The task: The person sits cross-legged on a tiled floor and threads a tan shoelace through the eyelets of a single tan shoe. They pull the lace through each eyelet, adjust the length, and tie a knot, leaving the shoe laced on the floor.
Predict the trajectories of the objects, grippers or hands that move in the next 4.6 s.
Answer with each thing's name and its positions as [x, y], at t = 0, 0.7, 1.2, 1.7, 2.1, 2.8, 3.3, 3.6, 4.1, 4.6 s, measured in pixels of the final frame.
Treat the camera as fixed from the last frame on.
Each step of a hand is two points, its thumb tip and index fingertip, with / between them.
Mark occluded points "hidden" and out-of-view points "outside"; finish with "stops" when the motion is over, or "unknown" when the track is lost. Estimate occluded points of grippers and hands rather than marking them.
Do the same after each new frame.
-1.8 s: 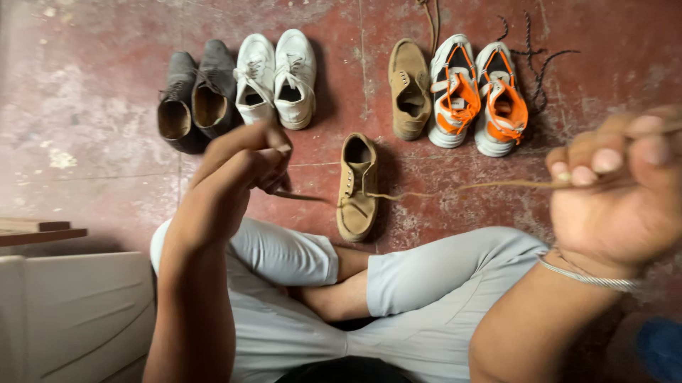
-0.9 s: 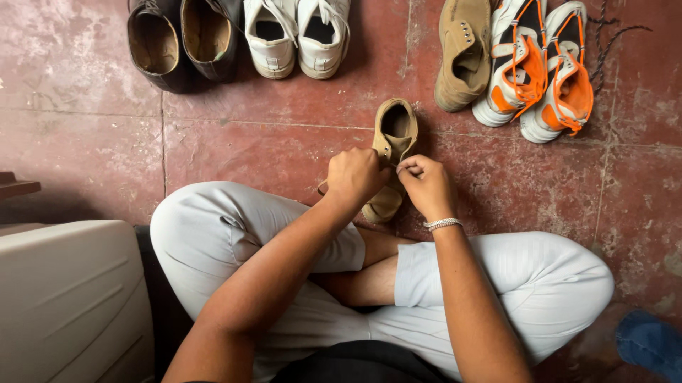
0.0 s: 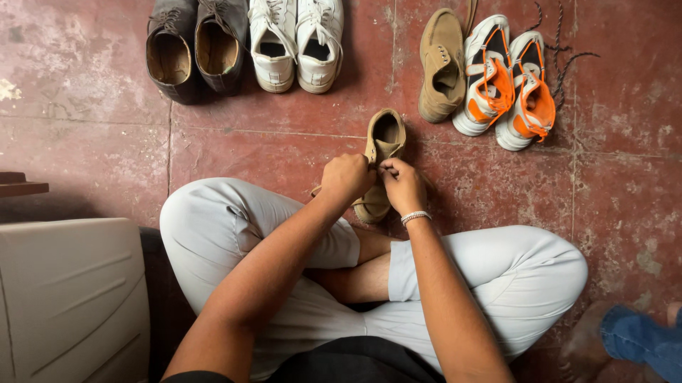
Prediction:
tan suede shoe: [378, 165] [380, 166] [384, 164] [388, 167] stops
tan shoelace: [377, 169] [374, 167] [368, 170] [386, 175] [386, 176] [387, 177] [384, 174] [384, 175] [387, 178] [392, 174]
left hand: [371, 172]/[358, 173] [369, 167]/[364, 165] [352, 165]/[353, 164] [357, 166]/[357, 165] [362, 169]/[360, 166] [363, 170]/[356, 166] [345, 162]/[339, 159] [361, 150]/[353, 152] [383, 168]/[380, 162] [384, 168]/[381, 167]
right hand: [382, 169]/[382, 166] [381, 169]/[381, 163] [377, 184]/[380, 182] [342, 185]/[337, 188] [350, 184]/[347, 190] [367, 179]/[360, 180] [370, 185]/[367, 188] [374, 187]/[375, 189] [399, 184]/[404, 171] [397, 173]/[406, 183]

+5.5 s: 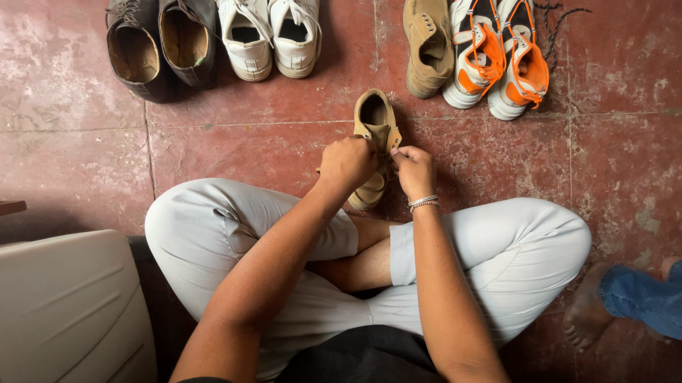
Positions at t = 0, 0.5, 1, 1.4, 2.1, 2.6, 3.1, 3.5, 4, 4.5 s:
tan shoelace: [385, 156] [385, 155] [384, 154] [385, 159] [383, 154] [386, 150] [383, 149] [379, 148] [373, 147] [372, 146]
left hand: [371, 152]/[370, 154] [376, 153]/[370, 153] [379, 152]/[379, 147] [358, 137]/[360, 129] [349, 147]/[351, 140] [352, 152]/[351, 147] [345, 148]/[350, 147] [362, 151]/[352, 147] [360, 157]/[353, 152] [360, 161]/[354, 157]
right hand: [393, 149]/[391, 156] [393, 148]/[390, 154] [395, 150]/[389, 147] [394, 153]/[393, 153] [413, 146]/[413, 148] [481, 125]/[480, 125] [495, 94]/[493, 91] [388, 138]/[387, 132] [379, 139]/[379, 137] [373, 140]/[374, 138]

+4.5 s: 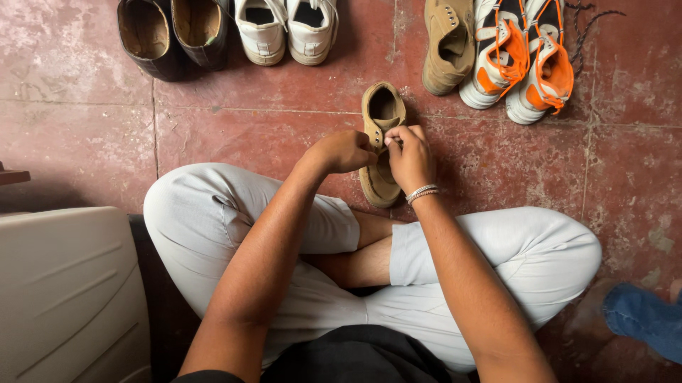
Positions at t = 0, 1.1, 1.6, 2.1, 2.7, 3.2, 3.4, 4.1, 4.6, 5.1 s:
tan shoelace: [386, 146] [383, 145] [383, 146] [384, 146] [383, 149] [366, 164] [370, 155] [378, 151] [389, 146] [392, 146]
left hand: [372, 161]/[366, 156] [373, 165]/[368, 158] [374, 166]/[368, 158] [374, 165]/[369, 159] [369, 163]/[361, 157] [369, 147]/[364, 140] [369, 147]/[364, 142] [368, 148]/[361, 142] [370, 145]/[362, 145] [368, 140]/[355, 142]
right hand: [387, 140]/[389, 138] [384, 139]/[382, 141] [387, 141]/[387, 141] [386, 141]/[385, 139] [390, 145]/[387, 132] [373, 170]/[377, 150] [371, 168]/[375, 154] [393, 158]/[394, 151] [368, 166]/[362, 155] [365, 171]/[367, 165]

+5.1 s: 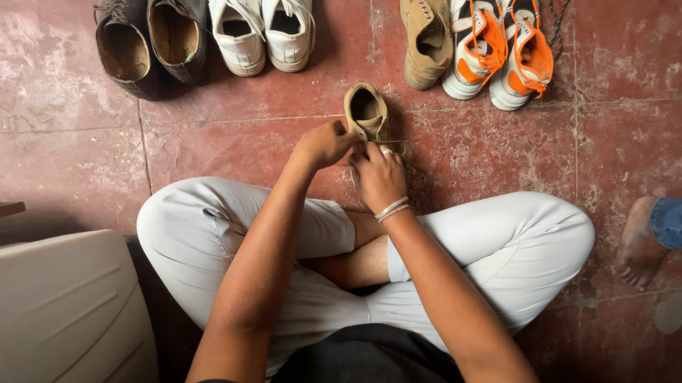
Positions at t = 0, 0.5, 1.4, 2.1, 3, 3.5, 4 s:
tan suede shoe: [371, 138] [366, 142] [370, 141] [377, 147] [376, 145] [369, 143] [396, 135]
tan shoelace: [378, 140] [368, 142] [378, 140] [384, 152] [387, 145] [381, 142] [399, 133]
left hand: [354, 137]/[341, 140] [294, 139]/[293, 142] [370, 132]/[368, 133] [371, 137]/[373, 134] [375, 141]/[382, 131] [337, 137]/[337, 136] [311, 133]/[313, 135]
right hand: [353, 168]/[354, 162] [364, 187]/[367, 180] [401, 127]/[398, 120] [392, 132]/[395, 136] [395, 137]/[391, 137] [405, 129]/[405, 132] [460, 116]/[458, 118]

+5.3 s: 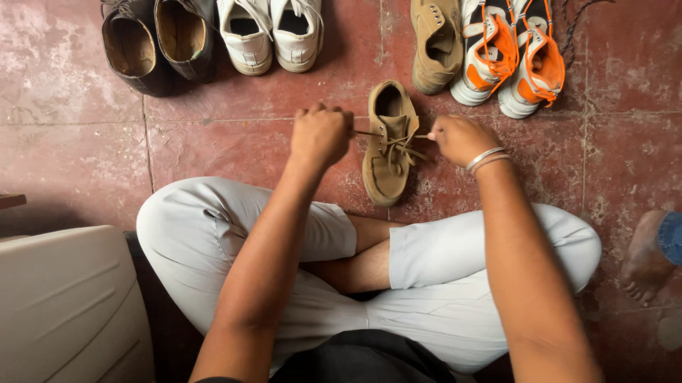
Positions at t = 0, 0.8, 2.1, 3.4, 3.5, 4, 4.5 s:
tan suede shoe: [389, 143] [350, 142] [350, 142] [360, 147] stops
tan shoelace: [396, 144] [352, 137] [354, 142] [360, 148] [359, 148] [365, 146] [368, 143]
left hand: [352, 128]/[345, 127] [207, 117]/[192, 107] [320, 135]/[325, 136] [348, 141]/[343, 137] [349, 139]/[343, 137] [337, 138]/[344, 139] [332, 149]/[323, 148]
right hand: [436, 132]/[438, 132] [523, 146]/[531, 151] [390, 140]/[400, 139] [379, 149]/[386, 141] [380, 144]/[386, 138] [397, 140]/[403, 138] [462, 132]/[470, 148]

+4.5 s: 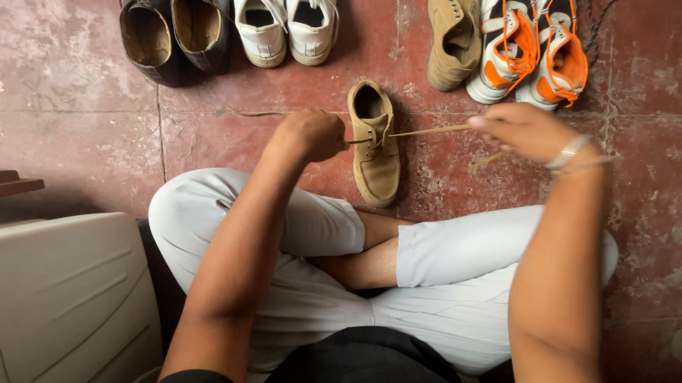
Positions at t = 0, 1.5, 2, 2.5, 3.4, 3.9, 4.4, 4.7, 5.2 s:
left hand: [345, 143]/[337, 142] [356, 122]/[363, 122] [358, 123]/[363, 123] [358, 122]/[364, 122] [359, 122]/[365, 122] [368, 139]/[358, 138] [363, 136]/[357, 134] [313, 135]/[301, 130] [319, 114]/[311, 103]
right hand: [478, 127]/[487, 144] [389, 124]/[384, 118] [384, 126]/[381, 116] [389, 129]/[383, 114] [384, 131]/[379, 120] [382, 132]/[375, 122] [382, 167]/[412, 155] [387, 159]/[407, 173] [392, 157]/[407, 173]

